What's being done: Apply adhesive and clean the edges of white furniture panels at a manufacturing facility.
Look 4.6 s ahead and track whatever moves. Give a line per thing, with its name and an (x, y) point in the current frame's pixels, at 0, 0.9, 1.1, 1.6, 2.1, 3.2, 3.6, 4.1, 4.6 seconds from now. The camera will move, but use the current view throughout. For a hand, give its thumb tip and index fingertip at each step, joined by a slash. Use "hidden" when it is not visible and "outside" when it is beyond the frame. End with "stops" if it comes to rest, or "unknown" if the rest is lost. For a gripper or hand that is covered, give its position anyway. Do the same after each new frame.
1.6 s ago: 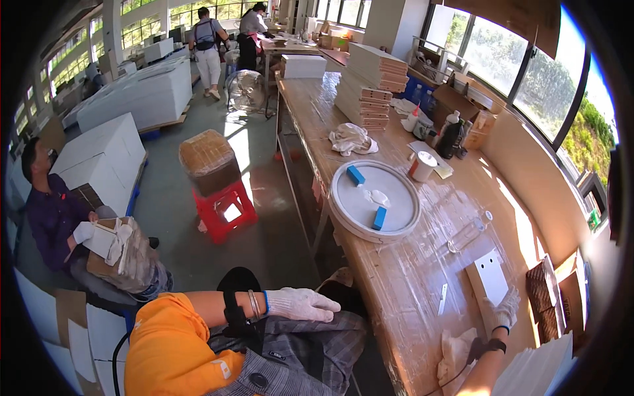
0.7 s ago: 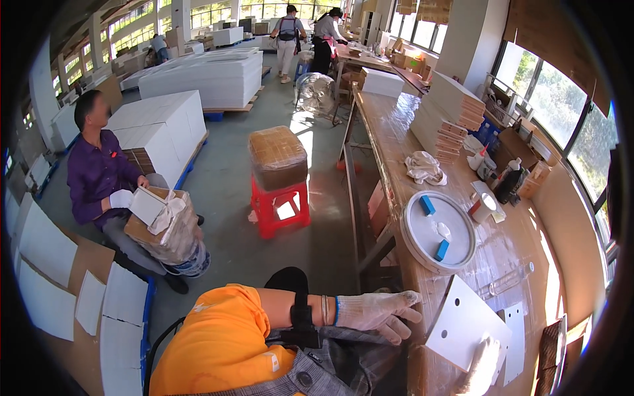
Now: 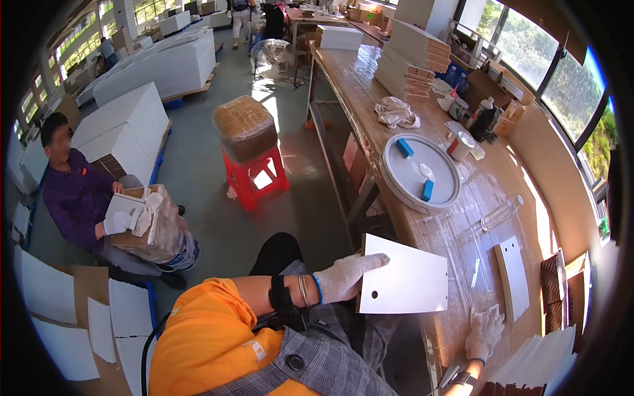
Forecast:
white furniture panel with groove and holes: (404, 279) (391, 273) (396, 275) (399, 273) (418, 255) (436, 284) (403, 289) stops
white cleaning rag: (485, 323) (444, 258) (399, 237) (396, 236) (479, 285) (386, 268) (456, 284) (457, 285) (482, 305)
left hand: (385, 257)/(393, 262) (370, 239)/(382, 248) (367, 236)/(379, 242) (383, 244)/(387, 245) (406, 248)/(409, 243) (382, 289)/(399, 268) (366, 288)/(372, 248) (360, 273)/(372, 271) (359, 254)/(370, 260)
right hand: (473, 322)/(492, 311) (437, 253)/(442, 243) (393, 277)/(410, 250) (385, 288)/(409, 257) (465, 287)/(485, 270) (396, 313)/(419, 273) (454, 292)/(466, 280) (455, 294)/(468, 283) (480, 313)/(496, 304)

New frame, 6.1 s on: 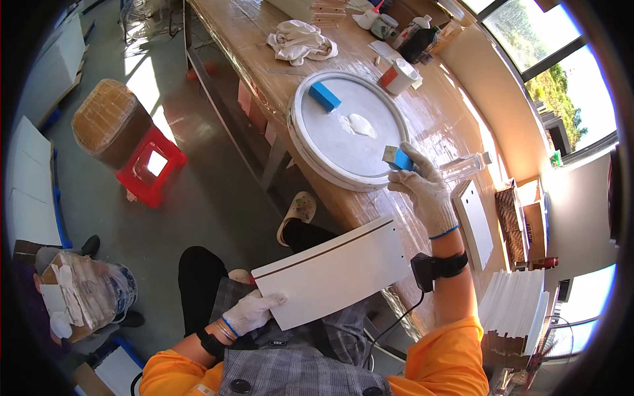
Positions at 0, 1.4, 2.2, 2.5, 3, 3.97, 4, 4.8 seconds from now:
blue applicator block: (399, 158) (381, 126) (382, 125) (383, 126) (437, 204) (426, 262) stops
left hand: (283, 299)/(291, 285) (281, 293)/(288, 280) (280, 292)/(289, 282) (280, 293)/(288, 282) (278, 296)/(283, 282) (268, 306)/(273, 293) (267, 306)/(273, 292) unknown
right hand: (400, 173)/(401, 151) (385, 127)/(382, 107) (385, 127)/(385, 105) (388, 126)/(390, 105) (449, 205)/(432, 188) (425, 268)/(438, 244) (425, 268)/(437, 244) (422, 272)/(434, 249)

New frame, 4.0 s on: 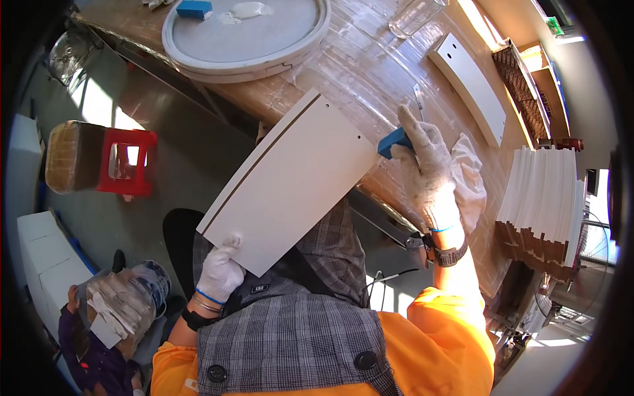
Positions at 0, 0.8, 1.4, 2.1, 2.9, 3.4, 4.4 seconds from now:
white furniture panel with groove and holes: (289, 181) hidden hidden (290, 186) (263, 231) (256, 261) (256, 266)
blue applicator block: (394, 142) (395, 145) (399, 152) (397, 147) (325, 199) (176, 285) (180, 281)
right hand: (403, 151)/(405, 111) (400, 157)/(400, 118) (401, 166)/(407, 130) (408, 155)/(413, 122) (347, 204)/(335, 160) (208, 274)/(144, 290) (214, 272)/(153, 290)

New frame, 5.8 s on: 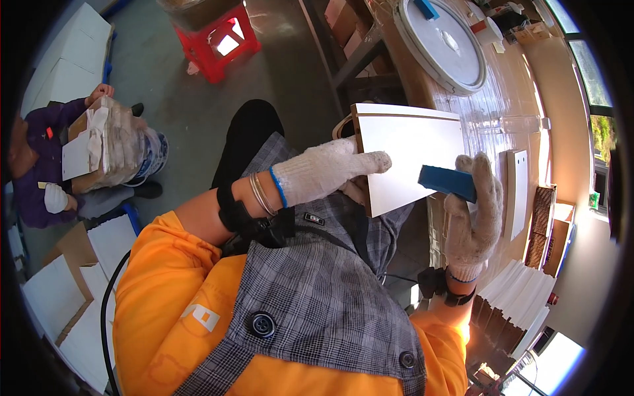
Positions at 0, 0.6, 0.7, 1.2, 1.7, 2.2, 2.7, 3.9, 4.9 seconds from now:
white furniture panel with groove and holes: (408, 156) (445, 171) (436, 204) (413, 202) (405, 195) (399, 186) (376, 150) (356, 146) (367, 148)
blue applicator block: (448, 182) (521, 251) (526, 253) (512, 246) (487, 222) hidden hidden hidden hidden
left hand: (388, 159)/(387, 153) (378, 186)/(389, 165) (373, 197)/(401, 189) (355, 184)/(386, 169) (352, 191)/(361, 160) (373, 178)/(374, 176) (352, 149)/(359, 148) (350, 156)/(358, 151) (347, 159)/(356, 154)
right hand: (450, 195)/(478, 157) (525, 263)/(536, 241) (530, 266)/(536, 244) (520, 260)/(524, 234) (500, 233)/(495, 211) (498, 207)/(490, 191) (485, 145)/(481, 145) (427, 115)/(424, 99) (447, 137)/(447, 125)

